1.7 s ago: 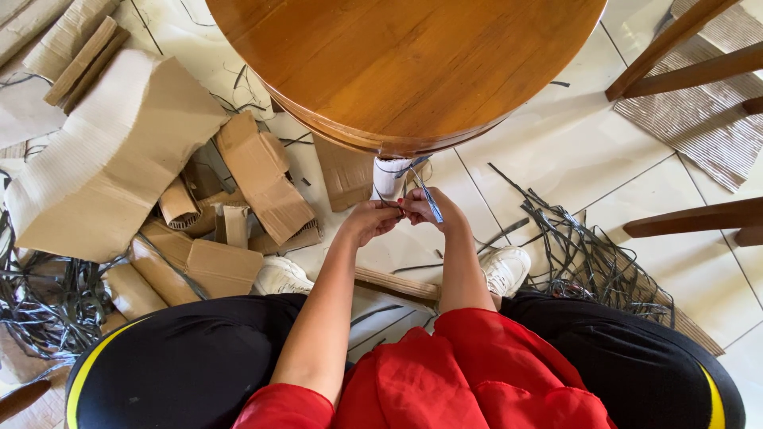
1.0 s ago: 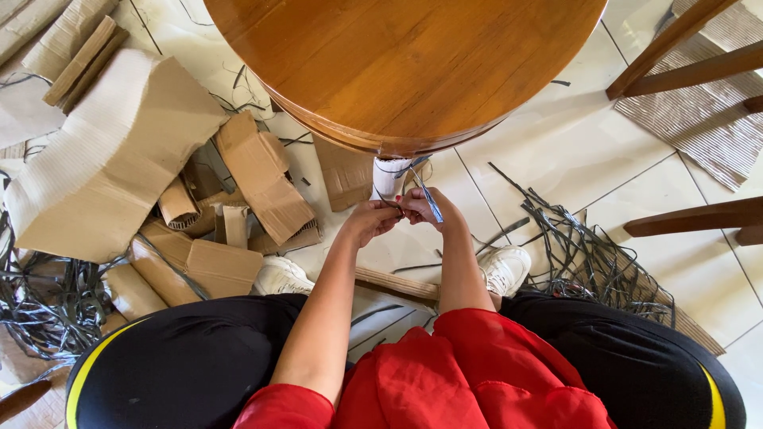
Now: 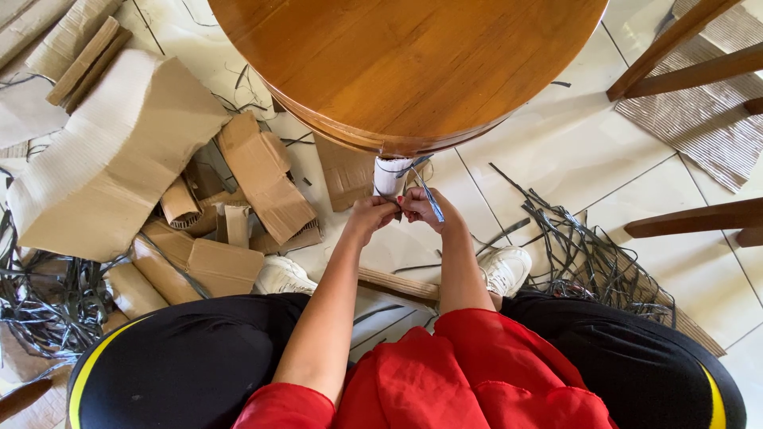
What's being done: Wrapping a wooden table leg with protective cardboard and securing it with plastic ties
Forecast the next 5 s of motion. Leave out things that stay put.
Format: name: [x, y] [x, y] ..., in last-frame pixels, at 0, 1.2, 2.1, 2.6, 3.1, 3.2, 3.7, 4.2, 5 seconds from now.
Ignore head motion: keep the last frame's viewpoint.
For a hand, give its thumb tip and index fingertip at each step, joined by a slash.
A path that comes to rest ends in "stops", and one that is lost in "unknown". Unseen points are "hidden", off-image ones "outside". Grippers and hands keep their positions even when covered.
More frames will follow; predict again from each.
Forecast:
left hand: [400, 208]/[395, 208] [382, 204]/[382, 201] [391, 208]/[391, 203] [411, 208]/[407, 208] [401, 203]/[405, 199] [399, 203]/[408, 198] [402, 202]/[408, 201] [401, 203]/[408, 203] [396, 203]/[402, 198]
right hand: [397, 201]/[404, 207] [397, 193]/[403, 199] [403, 183]/[409, 188] [403, 191]/[409, 196] [407, 199]/[414, 204] [410, 203]/[413, 206] [408, 198]/[413, 195] [404, 194]/[412, 182] [410, 199]/[404, 192]

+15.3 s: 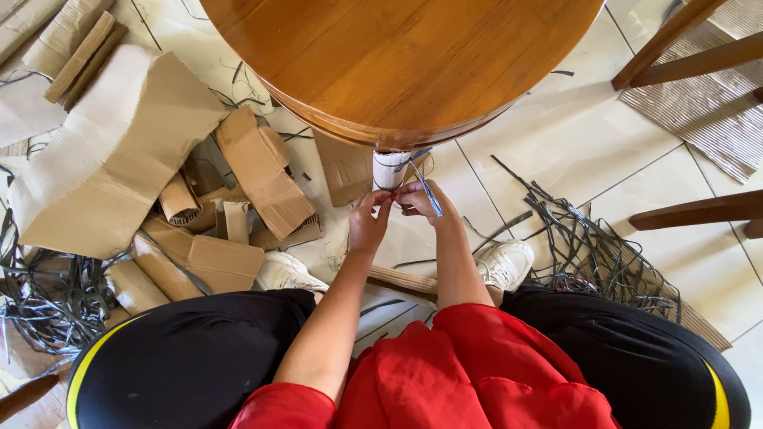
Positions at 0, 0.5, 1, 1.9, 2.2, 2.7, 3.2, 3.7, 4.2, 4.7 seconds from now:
long black plastic tie: hidden hidden hidden hidden hidden hidden hidden hidden [415, 197] [408, 246]
left hand: [389, 201]/[389, 197] [387, 201]/[386, 197] [382, 200]/[382, 199] [369, 190]/[366, 189] [359, 197]/[359, 194] [352, 224]/[353, 219] [351, 235]/[354, 228] [356, 242]/[359, 234] stops
right hand: [396, 201]/[394, 194] [392, 200]/[392, 194] [392, 202]/[392, 195] [407, 186]/[414, 178] [412, 183]/[418, 174] [416, 218]/[415, 215] [441, 236]/[454, 229] [456, 246]/[478, 233] [421, 243]/[418, 237] [416, 233]/[418, 237]

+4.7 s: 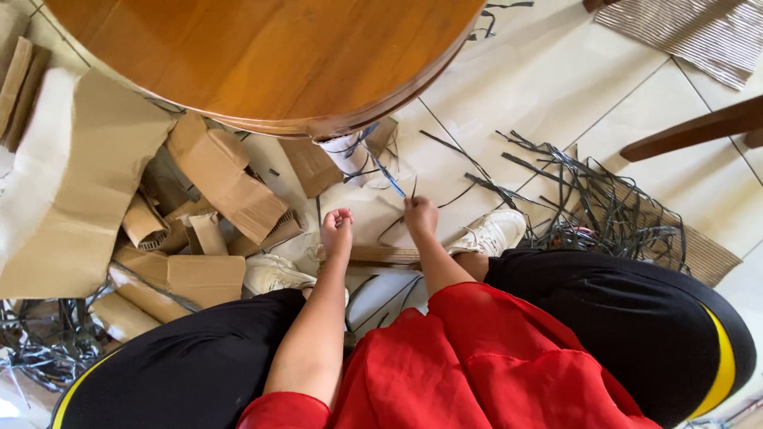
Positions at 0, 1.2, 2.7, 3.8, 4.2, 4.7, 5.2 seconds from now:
long black plastic tie: [399, 214] [354, 196] [362, 190] [359, 233] [314, 188] [280, 190] [280, 190]
long black plastic tie: [455, 198] [455, 198] [455, 198] [455, 198] [455, 198] [455, 198] [392, 206]
left hand: [347, 220]/[349, 212] [356, 222]/[359, 223] [288, 192]/[301, 185] [367, 230]/[376, 211] [303, 186]/[311, 186] [378, 202]/[357, 187] [389, 215]/[385, 205]
right hand: [404, 200]/[408, 204] [387, 187]/[386, 187] [442, 164]/[443, 169] [328, 193]/[336, 208] [365, 178]/[371, 185] [434, 174]/[435, 169] [408, 206]/[417, 182]

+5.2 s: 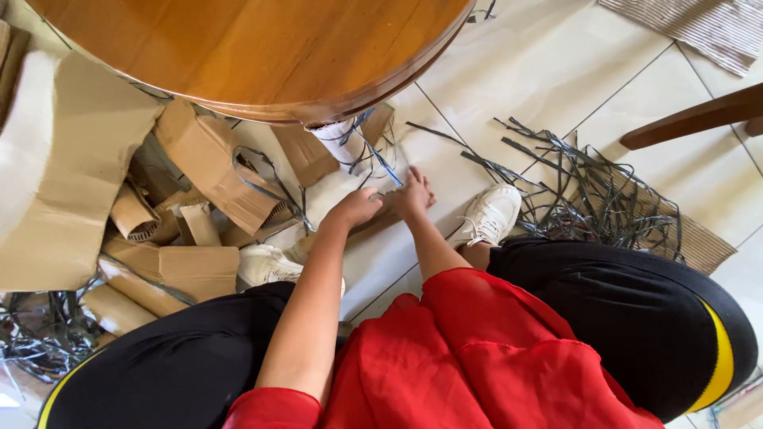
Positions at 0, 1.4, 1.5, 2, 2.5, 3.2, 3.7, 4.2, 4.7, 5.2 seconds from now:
long black plastic tie: [384, 194] [220, 125] [204, 104] [219, 99] [204, 129] [250, 159] [284, 171] [271, 163] [177, 129] [129, 125]
left hand: [382, 204]/[377, 193] [322, 136]/[322, 118] [329, 144]/[331, 134] [340, 164]/[338, 156] [332, 156]/[344, 166] [340, 173]/[342, 176] [367, 199]/[363, 195] [375, 202]/[374, 197] [321, 150]/[318, 128] [345, 173]/[339, 164]
right hand: [400, 193]/[409, 169] [382, 126]/[383, 130] [379, 133]/[382, 136] [376, 146]/[372, 150] [379, 166]/[375, 161] [379, 163]/[378, 158] [376, 183]/[379, 179] [365, 193]/[366, 189] [382, 141]/[380, 132] [378, 147]/[376, 146]

